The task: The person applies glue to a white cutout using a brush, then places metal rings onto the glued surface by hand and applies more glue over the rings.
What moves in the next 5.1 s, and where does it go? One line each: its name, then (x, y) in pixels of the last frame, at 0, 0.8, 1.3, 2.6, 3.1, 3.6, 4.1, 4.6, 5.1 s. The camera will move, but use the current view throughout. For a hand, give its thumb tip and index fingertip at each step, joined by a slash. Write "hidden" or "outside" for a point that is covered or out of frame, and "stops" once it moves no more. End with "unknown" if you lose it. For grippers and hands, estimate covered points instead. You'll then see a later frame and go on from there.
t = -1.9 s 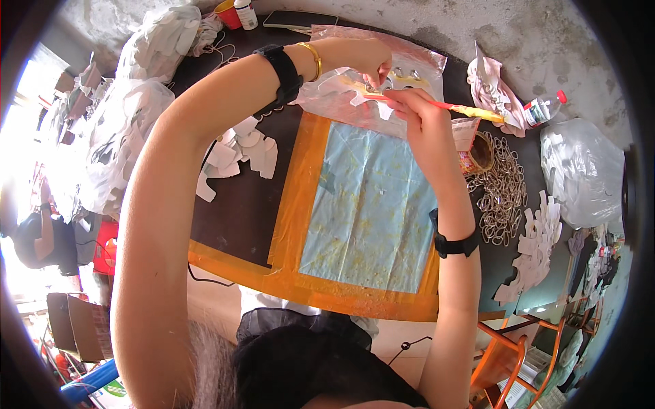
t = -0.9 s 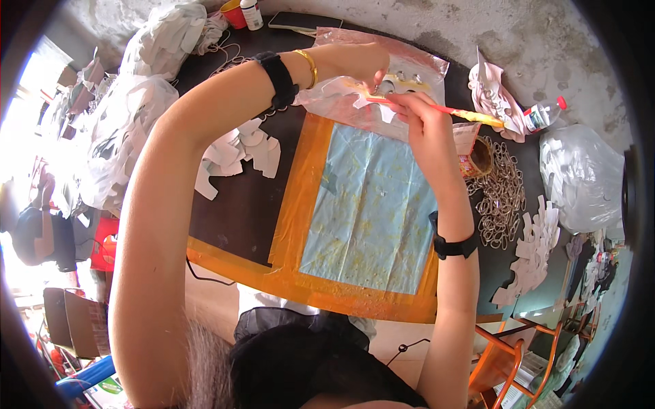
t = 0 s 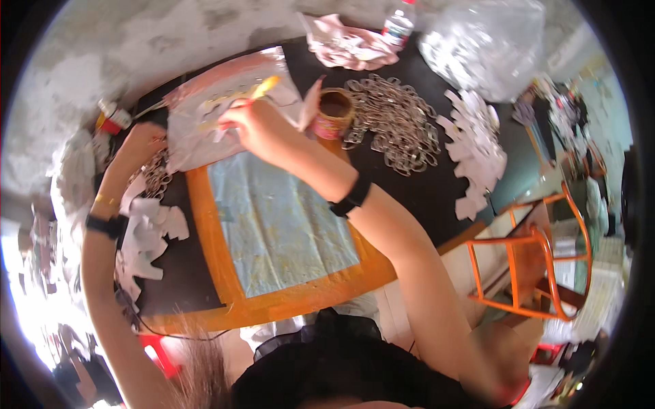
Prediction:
red-handled glue brush: (246, 104) (251, 105) (266, 98) (269, 100) (272, 97) (268, 99) stops
small metal ring: hidden hidden (196, 94) (195, 112) (209, 103) (214, 115) stops
left hand: (167, 147)/(166, 138) (147, 145)/(148, 138) (201, 96)/(201, 91) (202, 91)/(203, 97) (215, 100)/(210, 98) (216, 115)/(215, 111) (218, 116)/(218, 112) (215, 118)/(216, 112) (216, 122)/(216, 113)
right hand: (241, 125)/(224, 122) (242, 124)/(225, 125) (250, 117)/(231, 118) (249, 119)/(234, 120) (251, 116)/(235, 119) (247, 113)/(235, 118) stops

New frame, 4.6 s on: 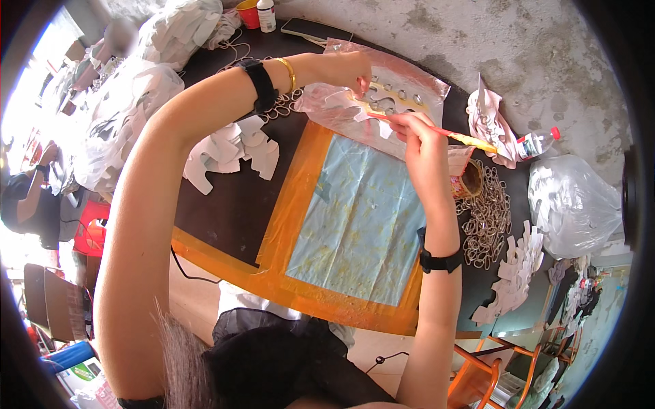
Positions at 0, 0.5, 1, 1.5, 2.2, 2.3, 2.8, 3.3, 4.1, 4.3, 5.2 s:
red-handled glue brush: (432, 129) (432, 128) (429, 124) (446, 115) (443, 147) (440, 161) (441, 190) (423, 172) (419, 176) (419, 183) (540, 232)
white scalloped cutout: hidden hidden hidden (241, 92) (247, 91) (279, 95) (377, 184) (365, 165) (378, 155) (372, 154) (369, 175)
left hand: (360, 95)/(363, 91) (357, 99)/(360, 91) (356, 91)/(361, 85) (242, 98)/(249, 80) (234, 92)/(233, 75) (262, 103)/(262, 91) (370, 136)/(358, 125) (345, 121)/(329, 105) (352, 156)/(356, 134) (332, 142)/(334, 126) (364, 220)/(382, 193)
right hand: (409, 123)/(393, 118) (408, 122)/(393, 118) (403, 121)/(389, 116) (434, 120)/(429, 79) (414, 113)/(435, 123) (402, 129)/(428, 136) (428, 182)/(436, 186) (414, 175)/(417, 177) (407, 178)/(416, 173) (407, 186)/(411, 185) (527, 197)/(524, 190)

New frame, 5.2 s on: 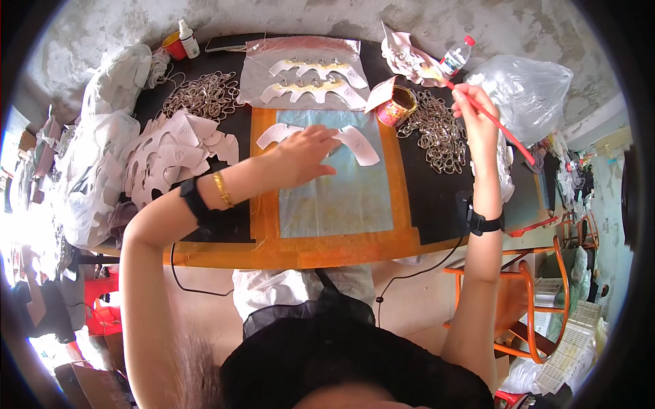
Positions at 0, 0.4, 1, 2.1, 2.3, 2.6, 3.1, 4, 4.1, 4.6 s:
red-handled glue brush: (483, 112) (455, 104) (447, 123) (440, 109) (448, 108) (463, 115) (466, 123) (425, 123) (421, 125) (407, 127)
left hand: (329, 172)/(335, 145) (339, 187)/(350, 151) (344, 191)/(349, 152) (344, 192)/(351, 151) (344, 192)/(350, 152) (342, 194)/(349, 153) (342, 195)/(350, 151) (345, 193)/(353, 148) (345, 193)/(353, 149) (341, 183)/(340, 146)
right hand: (455, 90)/(451, 88) (430, 98)/(426, 98) (450, 120)/(447, 116) (455, 119)/(451, 120) (458, 120)/(454, 115) (462, 119)/(464, 109) (454, 113)/(454, 108) (419, 117)/(410, 115) (411, 119)/(404, 120) (389, 121)/(386, 126)

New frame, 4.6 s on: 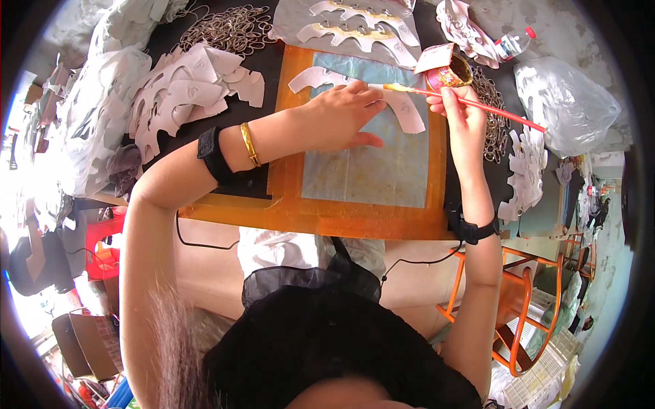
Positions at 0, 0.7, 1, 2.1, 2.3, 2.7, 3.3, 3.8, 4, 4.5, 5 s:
red-handled glue brush: (464, 101) (474, 87) (407, 69) (405, 68) (404, 65) (404, 70) (411, 68) (414, 73) (424, 72) (422, 78) (431, 88)
left hand: (379, 145)/(383, 103) (305, 115)/(312, 83) (305, 121)/(313, 86) (301, 128)/(313, 85) stops
right hand: (446, 89)/(440, 94) (451, 67)/(448, 72) (374, 61)/(384, 70) (380, 57)/(386, 70) (380, 56)/(387, 69) (381, 60)/(387, 73) (383, 58)/(389, 68) (387, 62)/(395, 74) (393, 60)/(402, 73) (389, 65)/(399, 78) (397, 75)/(408, 86)

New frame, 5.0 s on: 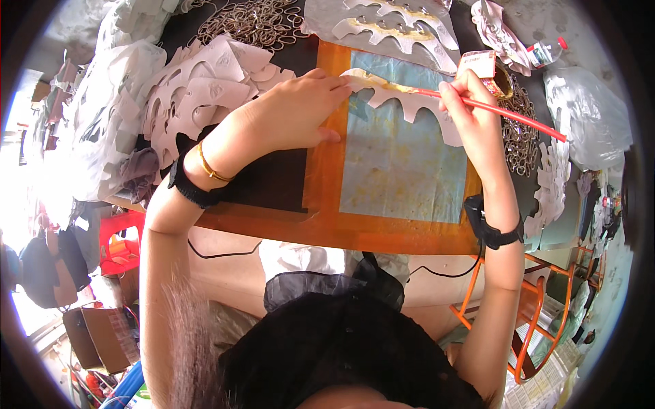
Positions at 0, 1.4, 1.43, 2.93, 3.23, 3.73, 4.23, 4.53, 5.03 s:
red-handled glue brush: (475, 103) (440, 130) (440, 128) (430, 144) (424, 155) (421, 156) (433, 166) (458, 159) (571, 127)
right hand: (441, 86)/(451, 98) (411, 113)/(421, 111) (411, 114)/(422, 111) (415, 132)/(417, 126) (412, 146)/(412, 141) (413, 143)/(413, 137) (423, 151)/(425, 148) (444, 147)/(446, 142) (565, 117)/(558, 107)

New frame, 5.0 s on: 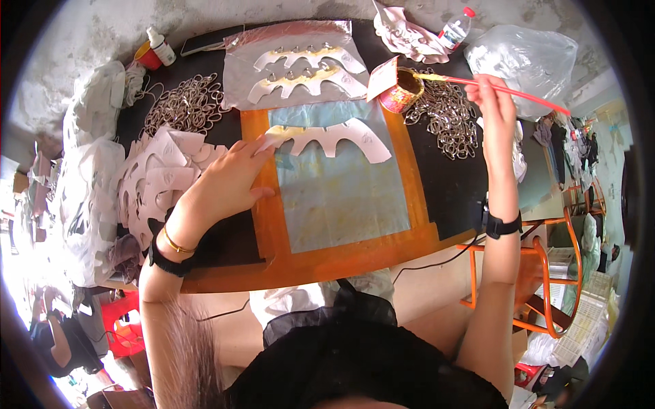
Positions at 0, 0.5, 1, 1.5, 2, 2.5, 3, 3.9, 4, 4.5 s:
red-handled glue brush: (491, 88) (463, 100) (455, 109) (461, 125) (469, 106) (469, 82) (390, 109) (387, 108) (387, 108) (393, 110)
left hand: (268, 191)/(273, 148) (268, 191)/(272, 146) (268, 192)/(271, 147) (267, 193)/(269, 148) (267, 190)/(272, 148) (271, 182)/(278, 140) (306, 194)/(312, 152) stops
right hand: (481, 82)/(472, 76) (465, 95)/(457, 93) (463, 110)/(455, 106) (453, 121)/(448, 115) (467, 108)/(464, 98) (489, 93)/(479, 88) (370, 106)/(370, 113) (367, 104)/(371, 112) (367, 104)/(369, 113) (371, 107)/(373, 113)

